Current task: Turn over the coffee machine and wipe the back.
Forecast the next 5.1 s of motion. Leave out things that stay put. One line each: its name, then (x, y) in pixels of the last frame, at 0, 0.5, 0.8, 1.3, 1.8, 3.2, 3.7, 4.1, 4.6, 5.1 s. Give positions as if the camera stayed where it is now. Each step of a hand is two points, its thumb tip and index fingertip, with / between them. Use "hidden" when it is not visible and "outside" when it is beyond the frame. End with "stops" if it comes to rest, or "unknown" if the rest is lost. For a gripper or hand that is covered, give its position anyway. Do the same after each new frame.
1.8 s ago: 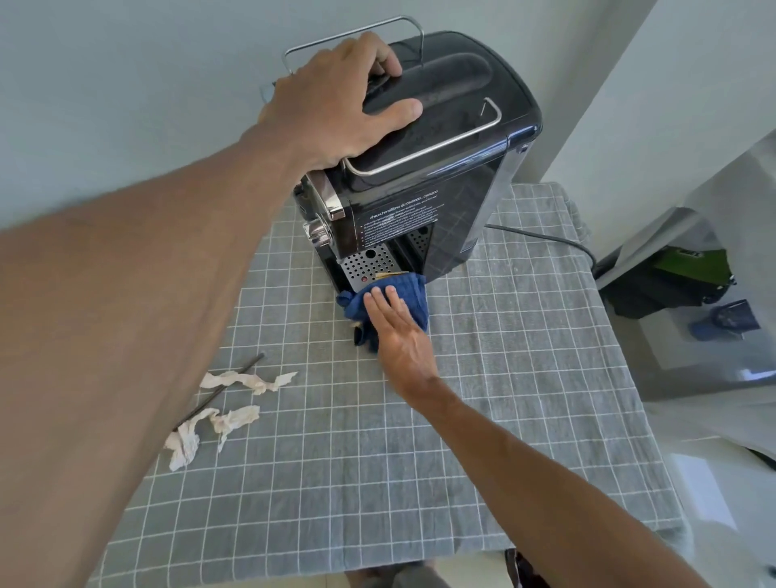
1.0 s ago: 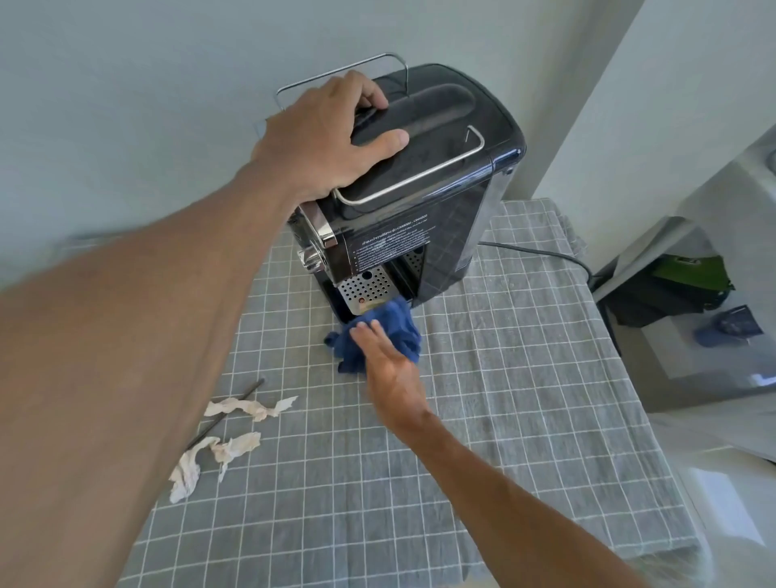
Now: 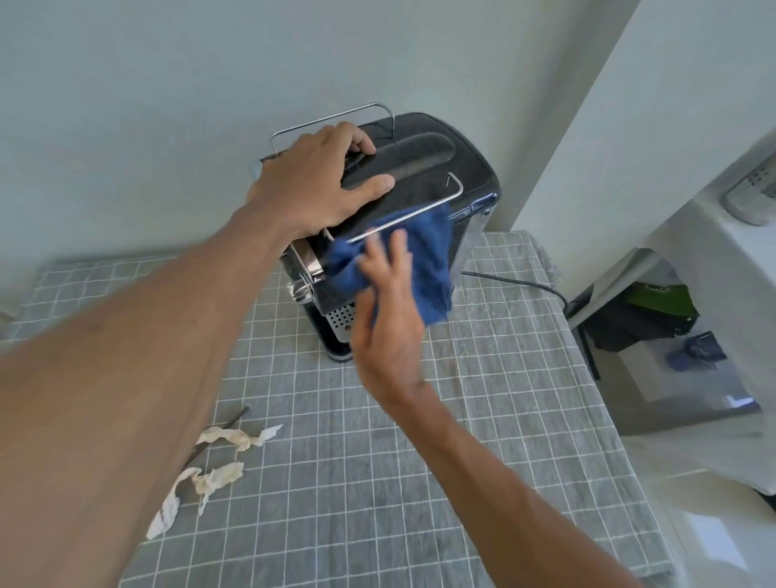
black coffee machine: (386, 218) (386, 218) (386, 218) (386, 218) (386, 218) (386, 218) (386, 218) (386, 218) (386, 218) (375, 232)
blue cloth: (403, 261) (450, 241) (339, 295) (410, 322) (370, 354) (396, 355) (383, 412) (385, 416) (395, 423) (395, 423)
left hand: (390, 179)/(369, 153) (388, 178)/(367, 151) (388, 176)/(366, 152) (390, 175)/(368, 150) (390, 175)/(368, 150) (390, 176)/(367, 148) (389, 176)/(365, 147) (390, 177)/(366, 148) (371, 159)/(362, 153) (329, 156)/(319, 120)
right hand: (366, 282)/(359, 255) (415, 247)/(409, 217) (315, 322)/(302, 303) (429, 302)/(424, 286) (342, 389)/(332, 367) (409, 386)/(391, 367) (368, 455)/(393, 397) (366, 460)/(389, 405) (379, 330)/(394, 292) (405, 197)/(411, 214)

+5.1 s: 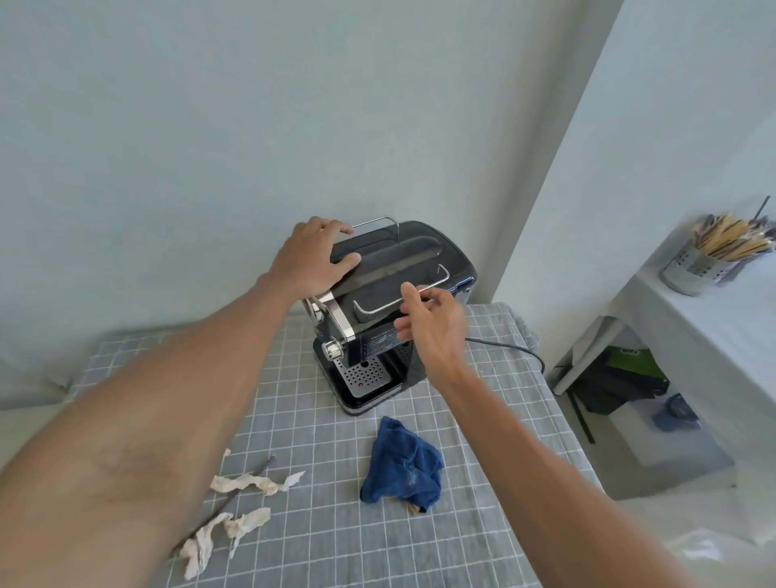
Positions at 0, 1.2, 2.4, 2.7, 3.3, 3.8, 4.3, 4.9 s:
black coffee machine: (386, 306) (386, 306) (409, 308) (419, 302) (420, 303) (419, 303) (421, 301) (397, 307)
left hand: (357, 255)/(349, 231) (379, 249)/(345, 245) (381, 268)/(364, 263) (390, 265)/(370, 261) (393, 264)/(373, 250) (392, 266)/(369, 244) (378, 261)/(370, 260) (210, 380)/(210, 369)
right hand: (411, 282)/(414, 293) (441, 279)/(430, 285) (472, 256)/(467, 273) (476, 244)/(471, 258) (479, 249)/(474, 259) (479, 249)/(473, 257) (479, 250)/(476, 255) (260, 384)/(263, 376)

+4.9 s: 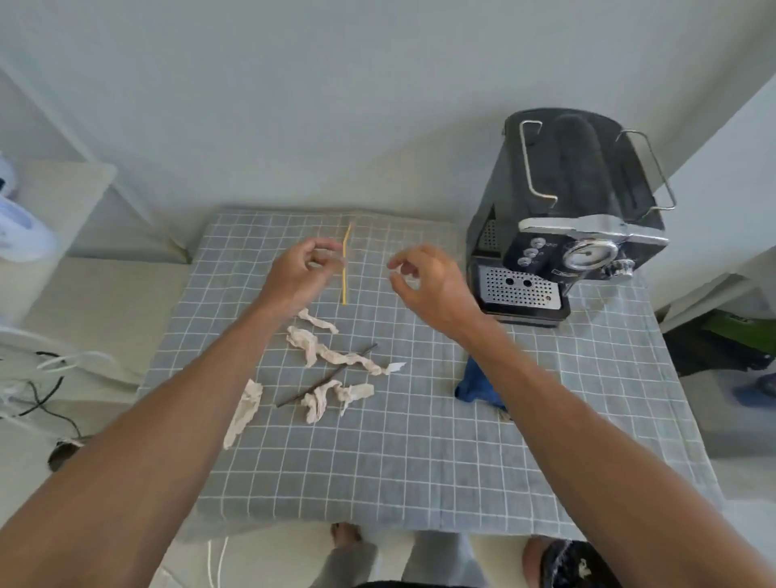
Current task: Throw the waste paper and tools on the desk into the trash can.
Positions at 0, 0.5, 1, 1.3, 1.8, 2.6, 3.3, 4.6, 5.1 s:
dark metal straw: (326, 377) (326, 377) (326, 377) (339, 380) (298, 386) (265, 311) (293, 293) (520, 406) (633, 572)
yellow bent straw: (344, 263) (344, 263) (344, 263) (344, 263) (344, 263) (344, 263) (345, 265) (633, 457) outside
long twisted paper strip: (339, 356) (339, 356) (339, 356) (339, 356) (341, 366) (364, 349) (374, 331) (557, 482) outside
crumpled paper with tail: (315, 320) (315, 320) (315, 320) (315, 320) (315, 320) (315, 320) (306, 292) (533, 446) outside
small crumpled paper scraps: (336, 398) (327, 401) (360, 377) (368, 353) (332, 336) (365, 285) (354, 262) (640, 473) outside
white paper scrap: (244, 410) (232, 382) (245, 369) (240, 377) (230, 390) (241, 301) (271, 275) (554, 412) outside
left hand: (344, 261)/(343, 251) (262, 372)/(242, 365) (262, 376)/(261, 378) (321, 389)/(305, 379) (255, 406)/(255, 402) (271, 308)/(266, 293) (301, 277)/(294, 278) (575, 459)/(557, 441) outside
right hand: (394, 273)/(394, 266) (301, 415)/(315, 383) (341, 381)/(336, 368) (335, 340)/(340, 334) (296, 349)/(304, 329) (339, 286)/(342, 297) (333, 267)/(344, 257) (630, 476)/(625, 488) outside

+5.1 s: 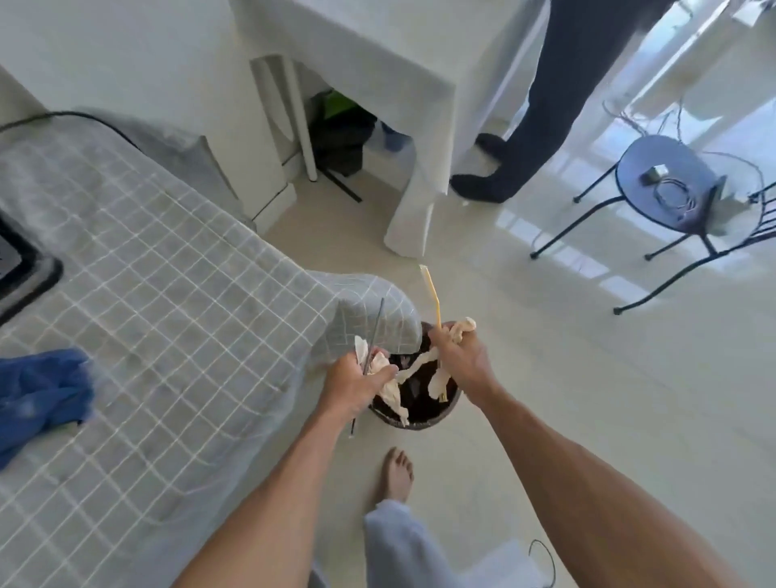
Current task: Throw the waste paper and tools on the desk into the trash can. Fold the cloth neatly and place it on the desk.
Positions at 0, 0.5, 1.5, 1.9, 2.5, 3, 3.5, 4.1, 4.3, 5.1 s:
blue cloth: (39, 398) (39, 398) (39, 398) (39, 398) (38, 398) outside outside outside outside outside
dark metal straw: (367, 361) (413, 360) hidden hidden hidden hidden hidden hidden hidden hidden
yellow bent straw: (438, 313) (432, 340) (395, 358) stops
long twisted paper strip: (415, 365) (431, 372) (388, 384) stops
crumpled paper with tail: (388, 388) (390, 367) (385, 372) stops
small crumpled paper scraps: (461, 329) (439, 354) hidden hidden hidden hidden hidden hidden hidden hidden
white paper scrap: (360, 349) (392, 356) hidden hidden hidden hidden hidden hidden hidden hidden
left hand: (395, 369)/(386, 365) (418, 358)/(396, 347) (209, 358)/(172, 322) outside (1, 381)/outside outside outside outside outside outside
right hand: (433, 332)/(433, 344) (427, 357)/(427, 349) (270, 321)/(269, 299) (18, 387)/(8, 359) (59, 379)/(45, 371) outside outside (66, 377)/(59, 383) (39, 327)/(28, 327) outside

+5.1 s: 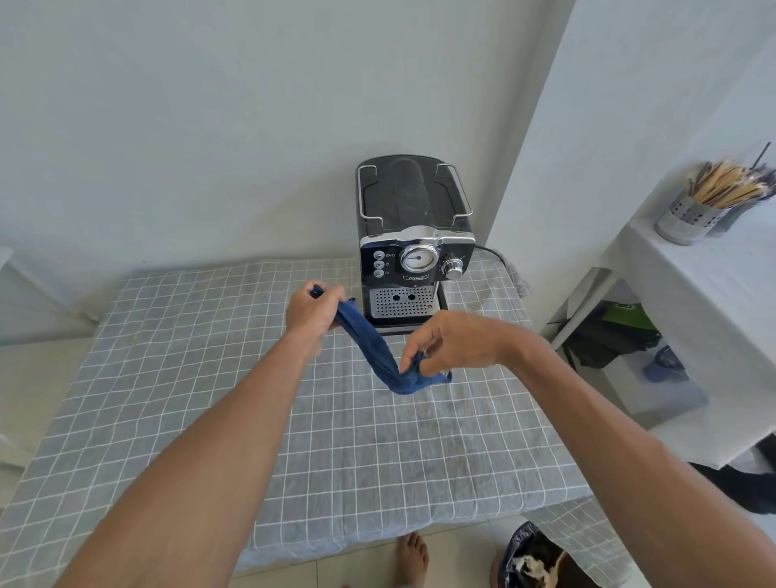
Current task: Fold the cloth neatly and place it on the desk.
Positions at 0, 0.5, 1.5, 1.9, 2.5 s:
blue cloth: (380, 355) (390, 362) (397, 343) (398, 333) (399, 386)
left hand: (344, 298)/(334, 295) (338, 303)/(331, 296) (361, 359)/(367, 350) (366, 323)/(374, 311) (382, 427)/(383, 421)
right hand: (421, 369)/(402, 372) (437, 371)/(424, 366) (414, 325)/(405, 311) (426, 323)/(416, 315) (431, 421)/(424, 414)

